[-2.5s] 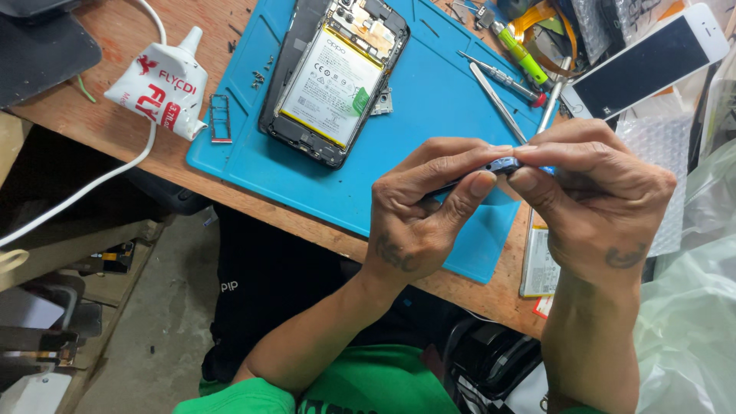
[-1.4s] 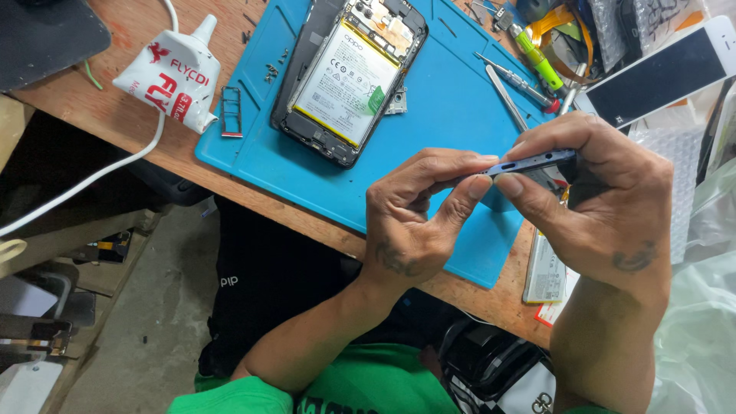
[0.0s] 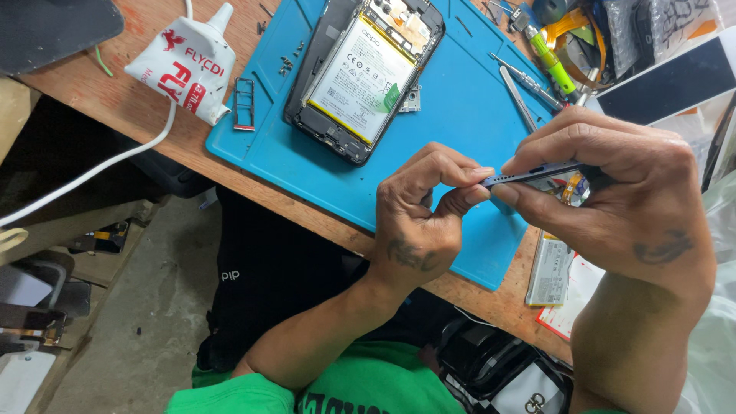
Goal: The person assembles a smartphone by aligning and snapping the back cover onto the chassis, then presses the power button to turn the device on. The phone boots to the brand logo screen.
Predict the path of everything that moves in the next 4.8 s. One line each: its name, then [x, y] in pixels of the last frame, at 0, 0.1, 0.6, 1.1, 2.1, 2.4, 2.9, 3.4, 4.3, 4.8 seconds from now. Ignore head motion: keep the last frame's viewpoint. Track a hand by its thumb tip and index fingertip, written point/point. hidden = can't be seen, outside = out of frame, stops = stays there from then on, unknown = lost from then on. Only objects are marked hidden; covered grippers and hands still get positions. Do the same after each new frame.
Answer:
blue smartphone: [535, 178] [534, 179] [529, 175] [562, 165] [532, 178] [536, 178] [544, 171] [543, 176] [534, 175] [503, 185]
left hand: [481, 187]/[483, 182] [478, 187]/[482, 182] [479, 185]/[481, 179] [497, 191]/[503, 159] [506, 179]/[505, 178] [507, 193]/[511, 163] [508, 197]/[517, 175] [511, 202]/[523, 181] [497, 205]/[496, 172] [467, 188]/[467, 176]
right hand: [506, 192]/[514, 162] [505, 191]/[514, 162] [500, 189]/[509, 161] [539, 157]/[556, 131] [512, 185]/[524, 153] [528, 168]/[530, 141] [540, 185]/[534, 151] [543, 192]/[543, 162] [557, 183]/[551, 156] [513, 203]/[508, 170]

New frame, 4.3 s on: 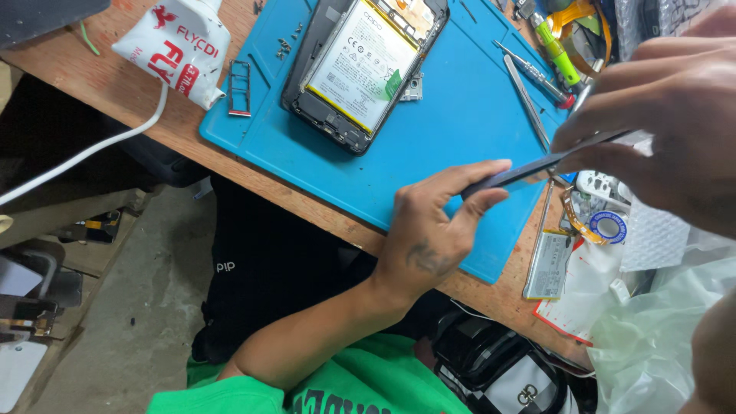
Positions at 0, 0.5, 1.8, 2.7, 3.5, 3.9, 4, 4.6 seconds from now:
blue smartphone: [546, 164] [515, 174] [566, 132] [642, 154] [625, 152] [656, 152] [659, 154] [653, 148]
left hand: [507, 195]/[506, 160] [477, 177]/[477, 164] [561, 216]/[597, 64] [580, 218]/outside [567, 197]/outside [582, 210]/outside [585, 212]/outside [580, 212]/outside
right hand: [569, 173]/[565, 144] [525, 193]/[521, 158] [572, 189]/[577, 153] [597, 187]/[603, 159] [579, 172]/[585, 163] [618, 195]/[618, 164] [626, 199]/[622, 166] [616, 188]/[610, 169]

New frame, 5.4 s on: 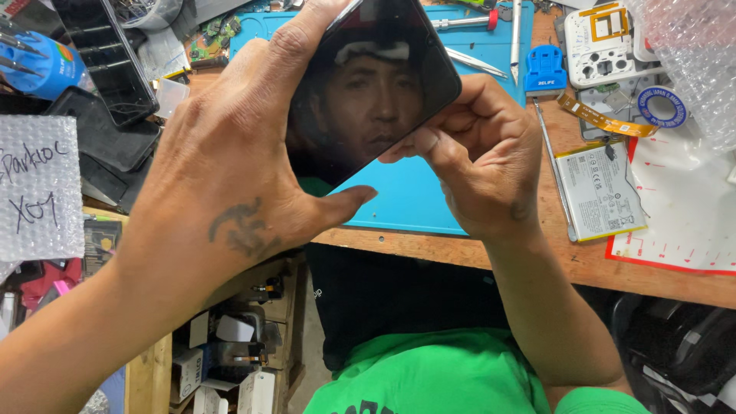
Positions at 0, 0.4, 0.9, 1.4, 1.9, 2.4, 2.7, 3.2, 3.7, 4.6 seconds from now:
blue smartphone: [366, 98] [376, 101] [375, 95] [370, 86] [372, 89] [354, 84] [350, 86] [349, 88] [345, 88] [356, 81]
left hand: [360, 198]/outside [364, 187]/outside [353, 180]/outside [347, 177]/outside [346, 178]/[356, 3] [344, 178]/outside [340, 182]/outside [341, 186]/outside [346, 178]/outside [351, 163]/outside
right hand: [422, 127]/[426, 109] [420, 137]/[431, 117] [426, 141]/[428, 120] [442, 124]/[425, 99] [440, 133]/[425, 111] [445, 128]/[411, 86] [422, 125]/[405, 91] [420, 136]/[413, 98] [418, 138]/[414, 97] [536, 154]/[554, 139]

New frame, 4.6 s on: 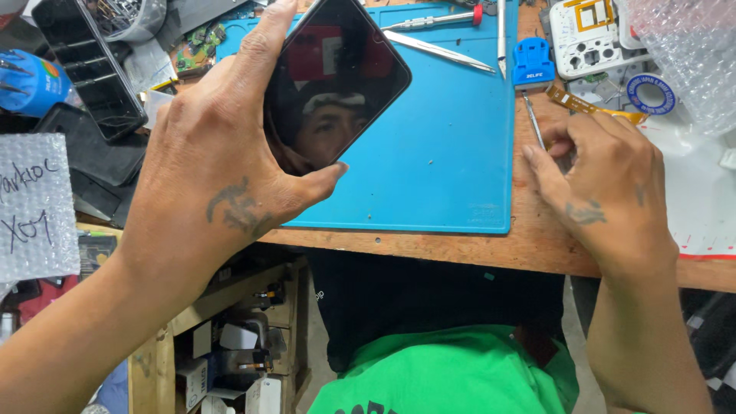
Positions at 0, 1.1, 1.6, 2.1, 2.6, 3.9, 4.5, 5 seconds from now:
blue smartphone: [331, 90] [298, 112] [306, 107] [307, 107] [298, 101] [278, 107] [280, 104] [284, 95]
metal tweezers: [439, 52] [493, 165] [485, 168] [484, 155] [475, 114] [471, 87] [491, 126] [452, 103]
left hand: [335, 169]/outside [303, 200]/[260, 28] [311, 201]/[263, 14] [313, 203]/[260, 13] [307, 196]/[257, 8] [293, 201]/[236, 4] [290, 204]/outside [301, 186]/outside
right hand: [531, 148]/[549, 132] [419, 162]/[446, 135] [409, 161]/[434, 148] [391, 156]/[420, 138] [369, 140]/[391, 121] [353, 139]/[386, 116] [429, 145]/[435, 116] [461, 129]/[474, 109]

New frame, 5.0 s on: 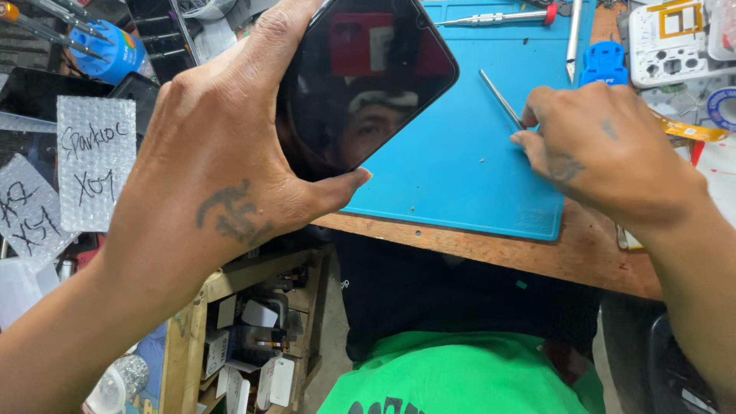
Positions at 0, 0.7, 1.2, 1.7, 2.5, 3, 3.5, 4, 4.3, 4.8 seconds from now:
blue smartphone: [359, 86] [409, 109] [449, 142] [446, 177] [472, 199] [472, 197] [436, 201] [414, 200] [435, 187] [450, 179]
left hand: [358, 178]/outside [458, 187]/[375, 52] [425, 147]/[428, 98] [426, 186]/[412, 174] [448, 211]/[428, 199] [443, 217]/[424, 195] [415, 211]/[407, 202] [400, 220]/[378, 195] [418, 200]/[390, 182] [409, 171]/[415, 144]
right hand: [515, 137]/[531, 118] [448, 141]/[452, 132] [476, 147]/[479, 125] [461, 187]/[452, 167] [483, 206]/[481, 176] [494, 201]/[489, 183] [426, 215]/[415, 186] [438, 195]/[443, 160] [460, 190]/[483, 163] [459, 230]/[471, 174]

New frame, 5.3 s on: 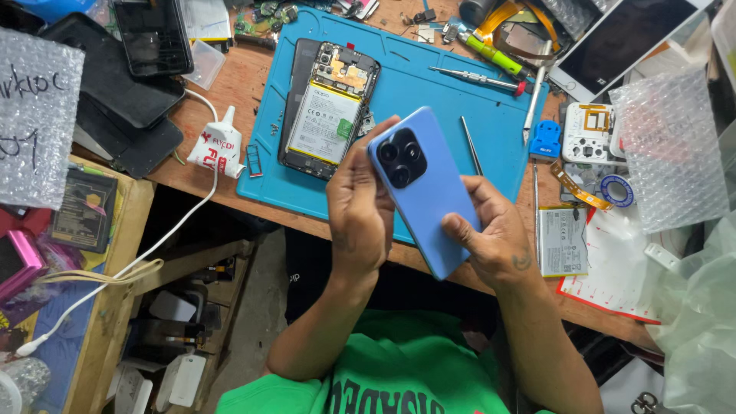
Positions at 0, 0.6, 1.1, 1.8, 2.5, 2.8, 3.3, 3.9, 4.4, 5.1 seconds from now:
blue smartphone: [428, 192] [434, 225] [435, 225] [441, 227] [443, 244] [433, 237] stops
left hand: [366, 153]/[391, 124] [422, 198]/[417, 175] [427, 195]/[426, 182] [433, 192]/[438, 196] [416, 202]/[418, 171] [426, 197]/[433, 191] [428, 198]/[433, 191] [427, 192]/[433, 197] [427, 197]/[435, 183] [423, 194]/[432, 190]
right hand: [445, 221]/[442, 187] [437, 196]/[444, 184] [438, 199]/[447, 188] [440, 187]/[456, 184] [450, 185]/[446, 175] [434, 197]/[447, 187] [436, 197]/[447, 189] [442, 193]/[452, 193] [446, 188]/[452, 189] [436, 195]/[444, 184]

